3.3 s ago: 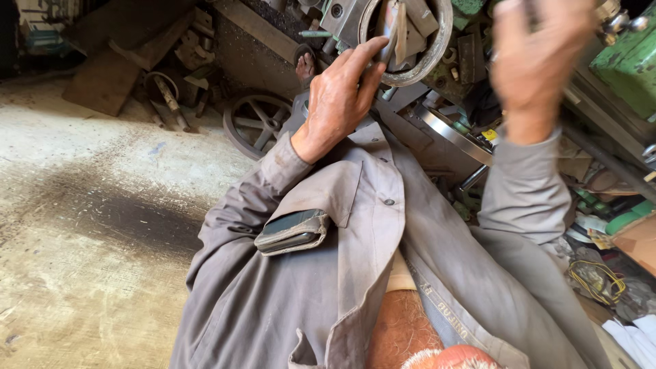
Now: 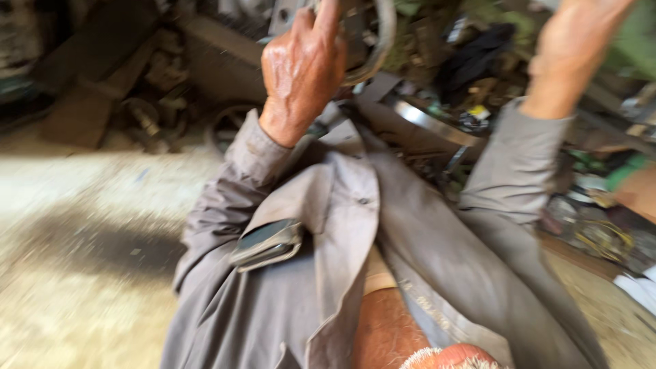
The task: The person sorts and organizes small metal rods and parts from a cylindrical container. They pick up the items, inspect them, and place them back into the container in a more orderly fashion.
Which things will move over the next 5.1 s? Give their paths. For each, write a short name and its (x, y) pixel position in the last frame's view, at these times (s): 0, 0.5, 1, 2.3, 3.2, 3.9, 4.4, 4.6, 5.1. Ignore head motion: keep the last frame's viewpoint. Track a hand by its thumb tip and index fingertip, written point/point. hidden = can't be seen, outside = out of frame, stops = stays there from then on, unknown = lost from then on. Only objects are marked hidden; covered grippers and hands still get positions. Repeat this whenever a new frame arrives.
red-labelled plastic box: hidden (265, 40) (287, 60) (473, 73) (459, 79) outside hidden hidden hidden
left hand: (333, 33)/(331, 1) (256, 33)/outside (280, 61)/(264, 27) (352, 88)/(351, 59) (359, 94)/(360, 68) (325, 51)/(318, 29) (326, 44)/(319, 24) (327, 41)/(334, 12) (299, 22)/(289, 3)

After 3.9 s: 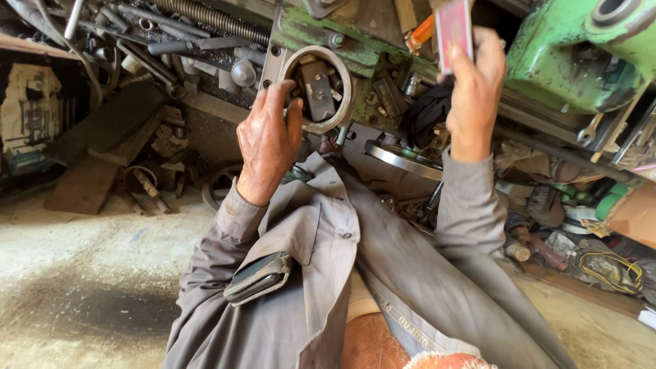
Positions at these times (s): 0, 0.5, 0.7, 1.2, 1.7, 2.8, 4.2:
flat dark grey insert case: (318, 90) (318, 90) (318, 90) (328, 83) (338, 76) (354, 168) (349, 167)
long cream plastic case: hidden hidden hidden hidden hidden (315, 97) (381, 82)
left hand: (298, 101)/(290, 82) (299, 95)/(290, 79) (300, 94)/(304, 69) (273, 77)/(262, 63) (260, 99)/(247, 86) (348, 182)/(346, 165) (337, 178)/(333, 165)

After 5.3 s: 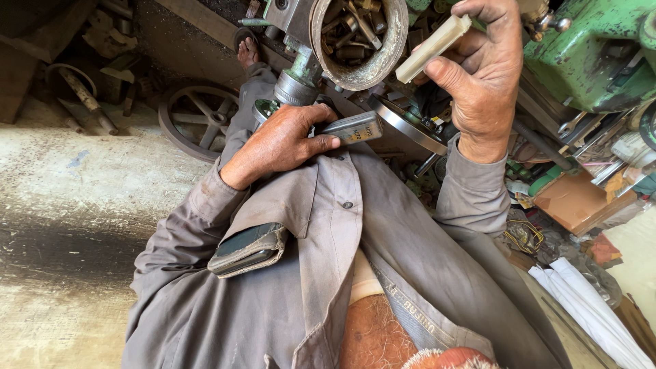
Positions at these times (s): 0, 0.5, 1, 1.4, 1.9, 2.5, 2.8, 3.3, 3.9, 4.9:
flat dark grey insert case: (351, 130) (350, 130) (351, 130) (351, 130) (348, 127) (344, 125) (341, 123) (344, 123) (350, 125) (368, 113)
long cream plastic case: (434, 48) (443, 48) (448, 50) (449, 50) (468, 41) (388, 11) (398, 15) (415, 20) (433, 26) (379, 121)
small pale plastic case: hidden hidden hidden hidden hidden hidden hidden hidden (494, 43) (412, 125)
right hand: (425, 62)/(465, 9) (438, 62)/(477, 11) (442, 65)/(483, 15) (440, 65)/(484, 19) (463, 52)/outside (381, 12)/outside (368, 6)/(370, 3) (381, 5)/(373, 12) (465, 21)/(472, 10) (396, 117)/(399, 105)

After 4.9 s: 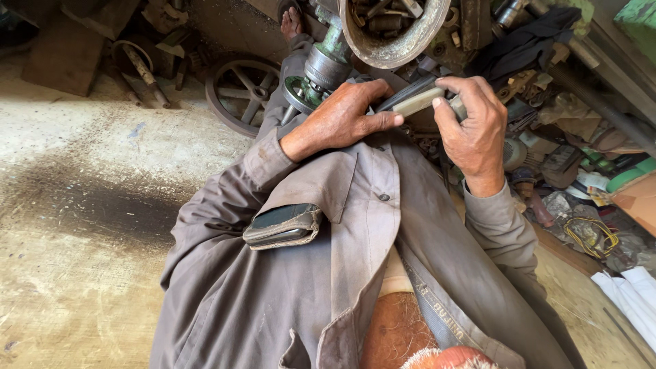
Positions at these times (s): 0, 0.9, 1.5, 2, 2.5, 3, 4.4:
flat dark grey insert case: (406, 92) (409, 86) (456, 29) (412, 46) (426, 37) hidden hidden
long cream plastic case: (418, 101) (422, 89) (470, 31) (423, 47) (438, 36) hidden hidden
small pale plastic case: (457, 107) (477, 101) (498, 57) (461, 68) (457, 42) hidden hidden
left hand: (403, 122)/(391, 101) (405, 104)/(398, 97) (477, 40)/(462, 31) (426, 55)/(421, 48) (442, 42)/(419, 22) (430, 34)/(432, 10) (283, 60)/(282, 46)
right hand: (439, 98)/(443, 83) (477, 102)/(491, 72) (497, 58)/(514, 36) (462, 66)/(477, 44) (453, 37)/(475, 5) (446, 11)/outside (380, 4)/outside

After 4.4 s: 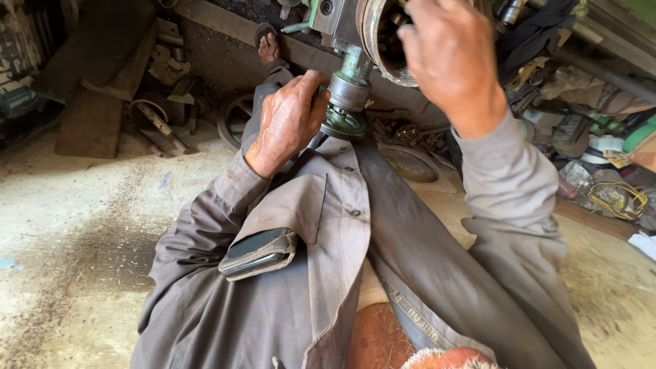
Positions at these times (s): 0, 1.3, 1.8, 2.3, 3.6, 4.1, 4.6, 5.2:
bunch of short thin metal rods: hidden hidden hidden (453, 10) (350, 100) (338, 92) (341, 94) (339, 83)
left hand: (326, 94)/(323, 82) (333, 84)/(330, 72) (329, 84)/(327, 72) (329, 80)/(327, 68) (353, 118)/(351, 105) (345, 108)/(337, 98) (345, 115)/(330, 104) (346, 102)/(347, 93)
right hand: (417, 30)/(419, 22) (485, 33)/(494, 18) (413, 41)/(413, 41) (469, 34)/(459, 26) outside outside unknown

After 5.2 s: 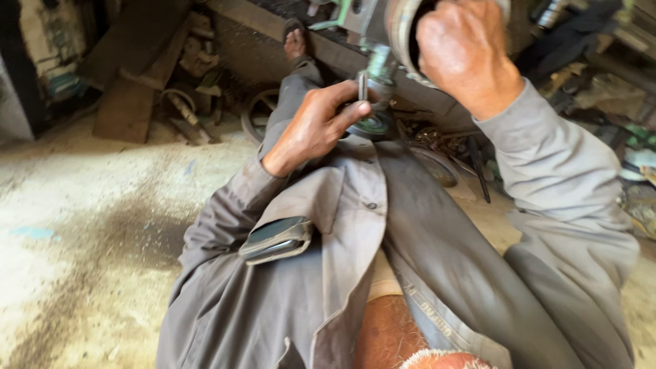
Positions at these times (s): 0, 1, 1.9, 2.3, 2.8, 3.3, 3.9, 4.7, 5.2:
bunch of short thin metal rods: (363, 87) (363, 79) (379, 104) (371, 98) (366, 93) stops
left hand: (368, 106)/(370, 97) (369, 99)/(380, 92) (379, 121)/(376, 122) (372, 113)/(369, 112) (366, 108)/(367, 106) stops
right hand: (433, 42)/(434, 39) (457, 37)/(463, 32) (423, 77)/(429, 70) (434, 25)/(435, 5) (463, 45)/(455, 20) (430, 56)/(434, 62) (430, 40)/(434, 34) (454, 36)/(455, 36) (433, 37)/(441, 45)

